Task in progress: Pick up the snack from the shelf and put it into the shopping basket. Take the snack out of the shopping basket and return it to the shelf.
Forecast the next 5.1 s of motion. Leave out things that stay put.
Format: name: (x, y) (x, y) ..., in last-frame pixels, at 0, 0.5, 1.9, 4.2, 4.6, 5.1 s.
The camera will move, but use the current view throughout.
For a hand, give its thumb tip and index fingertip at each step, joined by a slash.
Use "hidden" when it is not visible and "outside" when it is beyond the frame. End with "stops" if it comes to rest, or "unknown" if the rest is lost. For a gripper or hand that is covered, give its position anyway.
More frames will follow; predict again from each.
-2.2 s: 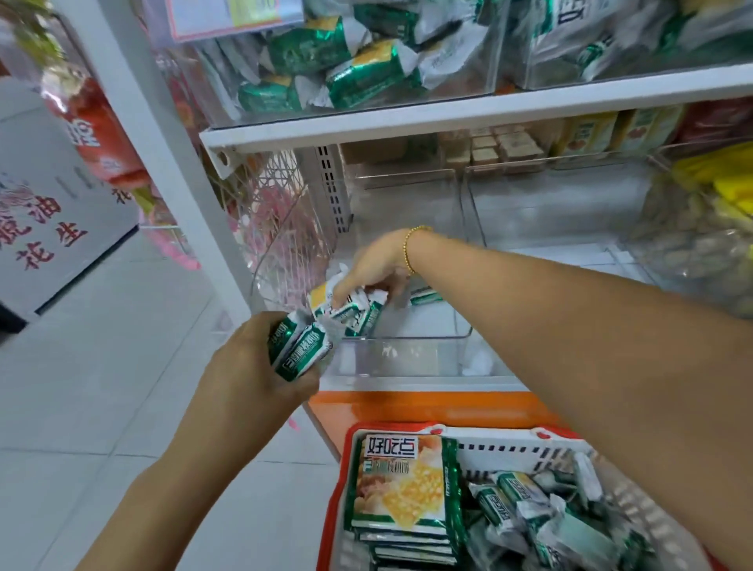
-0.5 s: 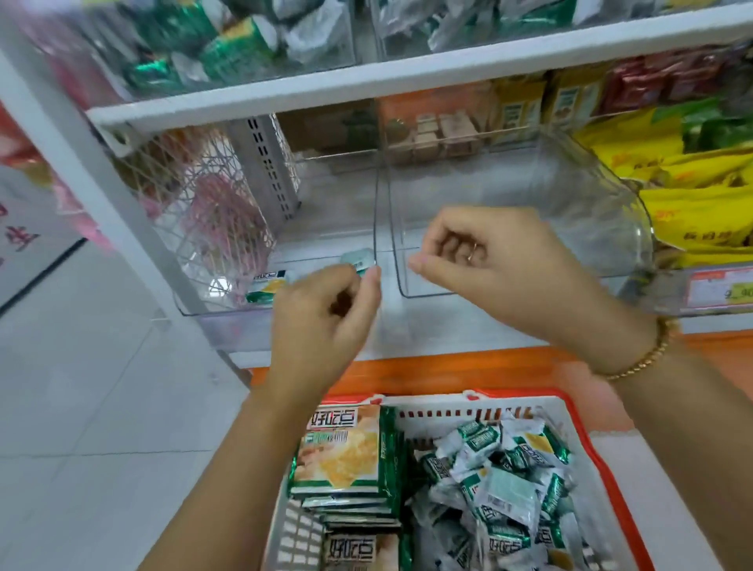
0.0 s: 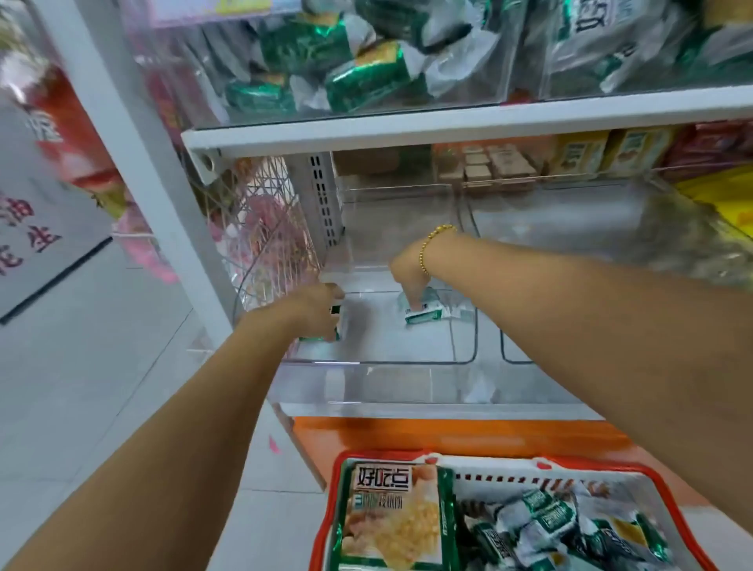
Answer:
small green-white snack packet: (329, 324) (336, 307) hidden hidden hidden hidden
small green-white snack packet: (424, 311) (385, 282) hidden hidden hidden hidden
large green biscuit pack: hidden hidden hidden (307, 381) outside outside
large green biscuit pack: hidden hidden hidden hidden (681, 516) outside
left hand: (332, 336)/(340, 293) (346, 317)/(332, 307) (643, 555)/outside (210, 347)/(209, 300) outside/(283, 556) outside
right hand: (410, 310)/(411, 286) (389, 295)/(397, 275) (700, 568)/(690, 554) unknown

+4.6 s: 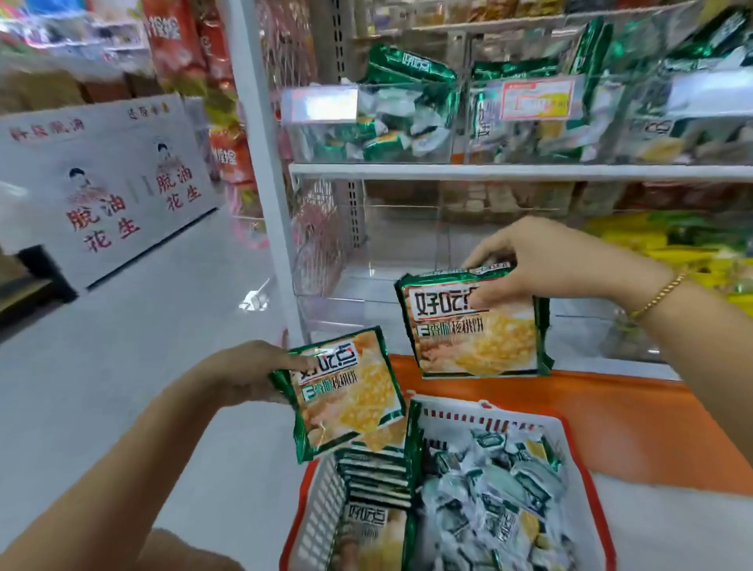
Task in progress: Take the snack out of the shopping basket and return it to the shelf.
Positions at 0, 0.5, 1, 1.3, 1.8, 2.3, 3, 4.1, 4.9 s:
large green biscuit pack: (344, 391) (347, 506) (381, 544) (354, 534) (348, 533) hidden hidden hidden hidden
large green biscuit pack: (473, 324) (468, 464) (469, 541) (420, 560) (410, 567) (366, 532) hidden hidden hidden
large green biscuit pack: (409, 67) (409, 67) (409, 67) (409, 67) (409, 67) (409, 67) (409, 67) (400, 61) (385, 137)
large green biscuit pack: (588, 59) hidden hidden hidden hidden hidden hidden (574, 72) outside
left hand: (321, 380)/(312, 383) (350, 470)/(333, 471) (387, 504)/(362, 507) (337, 500)/(341, 497) (317, 465)/(306, 453) (319, 474)/(306, 478) (311, 64)/(303, 67) (389, 44)/(380, 61) (371, 153)/(365, 155)
right hand: (464, 305)/(459, 277) (474, 442)/(466, 421) (468, 505)/(484, 512) (419, 514)/(425, 517) (414, 540)/(440, 524) (400, 513)/(408, 490) (433, 32)/(434, 18) (549, 45)/(567, 35) outside

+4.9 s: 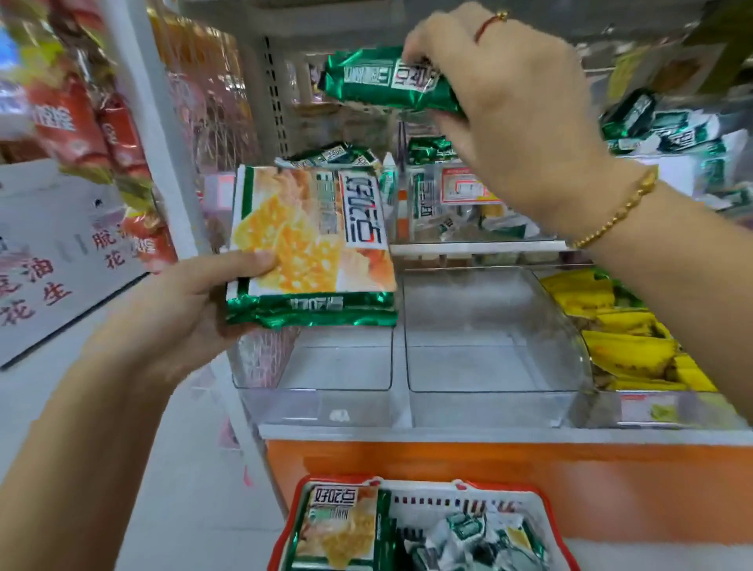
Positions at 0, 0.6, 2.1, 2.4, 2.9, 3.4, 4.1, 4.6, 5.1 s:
large green biscuit pack: (312, 245) (262, 466) outside hidden hidden hidden hidden hidden hidden
large green biscuit pack: (388, 80) (342, 456) outside outside outside stops
large green biscuit pack: (329, 155) (329, 155) (329, 155) (329, 155) (329, 155) (329, 155) (339, 157) (333, 121) (324, 81)
large green biscuit pack: (433, 150) (433, 150) (433, 150) (433, 150) (433, 150) (433, 150) (440, 148) (438, 145) (455, 101)
left hand: (293, 271)/(293, 259) (259, 492)/(270, 459) outside outside (284, 562)/(295, 550) (307, 165)/(306, 179) (338, 174)/(318, 157) (320, 125)/(311, 100) (295, 113)/(287, 60)
right hand: (453, 77)/(423, 32) (364, 366)/(365, 336) outside outside outside/(359, 563) (440, 180)/(443, 162) (442, 157)/(450, 134) (451, 156)/(452, 134) (488, 100)/(496, 67)

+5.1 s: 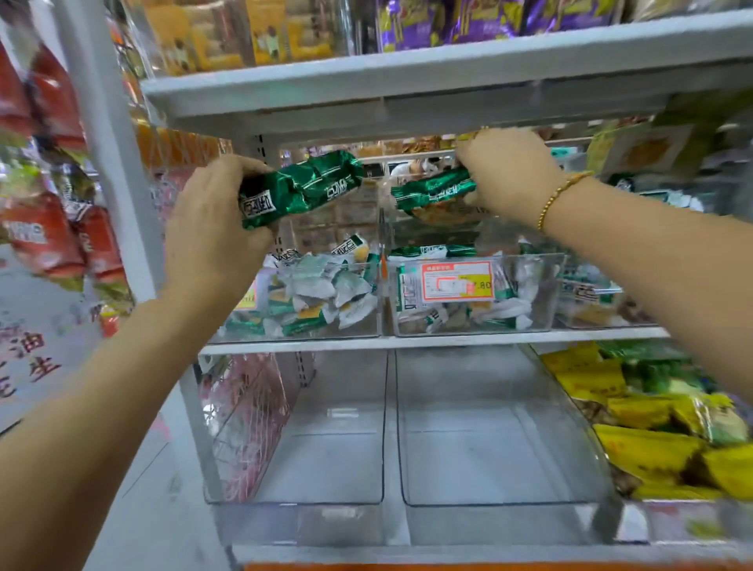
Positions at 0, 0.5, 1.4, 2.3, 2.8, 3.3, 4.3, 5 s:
large green biscuit pack: (300, 188) (254, 447) outside outside outside outside outside outside
large green biscuit pack: (435, 194) (513, 276) outside outside outside outside outside outside
left hand: (271, 218)/(262, 172) (231, 441)/(225, 434) outside outside outside outside (348, 494)/(320, 528) (373, 245)/(371, 242)
right hand: (468, 192)/(474, 163) (526, 267)/(543, 190) outside outside outside outside (452, 532)/(425, 513) (531, 251)/(523, 245)

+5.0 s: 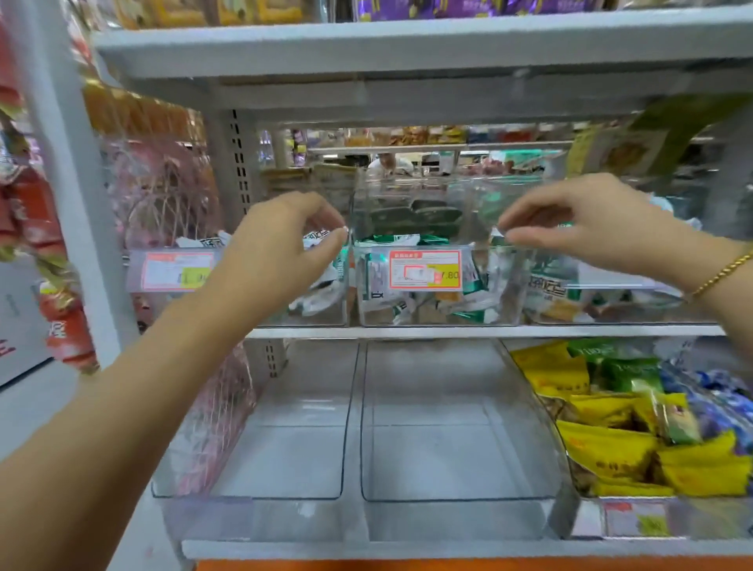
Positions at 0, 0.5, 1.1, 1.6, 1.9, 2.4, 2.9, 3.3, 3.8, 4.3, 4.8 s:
large green biscuit pack: hidden (576, 202) (574, 193) (713, 157) (739, 171) outside outside outside outside outside outside
large green biscuit pack: hidden (578, 228) (578, 228) (593, 230) (595, 219) (689, 166) outside outside outside outside outside
left hand: (341, 227)/(341, 225) (535, 206)/(533, 196) (572, 200)/(557, 188) (560, 240)/(569, 214) (562, 223)/(561, 207) (619, 204)/(601, 136) outside/(312, 548) outside outside outside (243, 550)/(239, 568)
right hand: (504, 241)/(496, 235) (600, 184)/(630, 188) (589, 173)/(599, 182) outside outside outside outside/(645, 560) outside outside outside outside

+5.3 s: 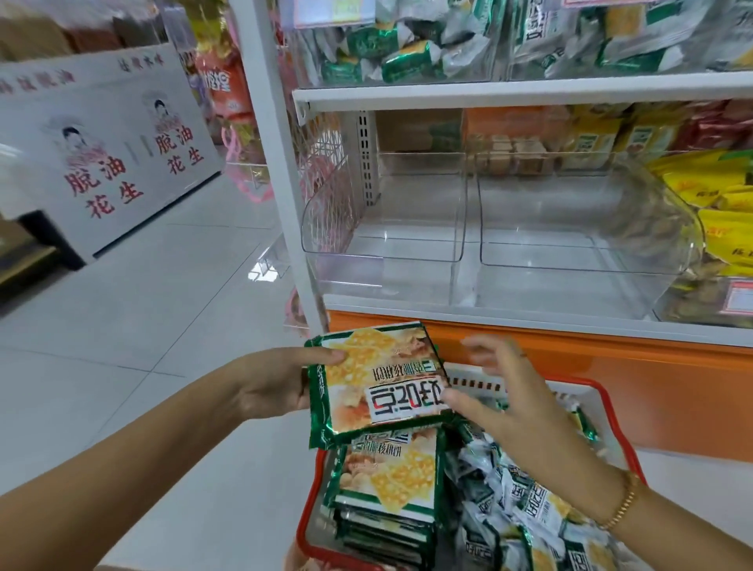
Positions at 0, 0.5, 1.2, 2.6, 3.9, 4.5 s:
large green biscuit pack: (376, 383) (371, 389) (387, 475) hidden hidden hidden
left hand: (356, 355)/(362, 358) (342, 410)/(354, 416) (342, 480)/(344, 496) outside outside outside
right hand: (440, 395)/(450, 345) (408, 397)/(406, 360) (439, 408)/(444, 403) outside outside outside

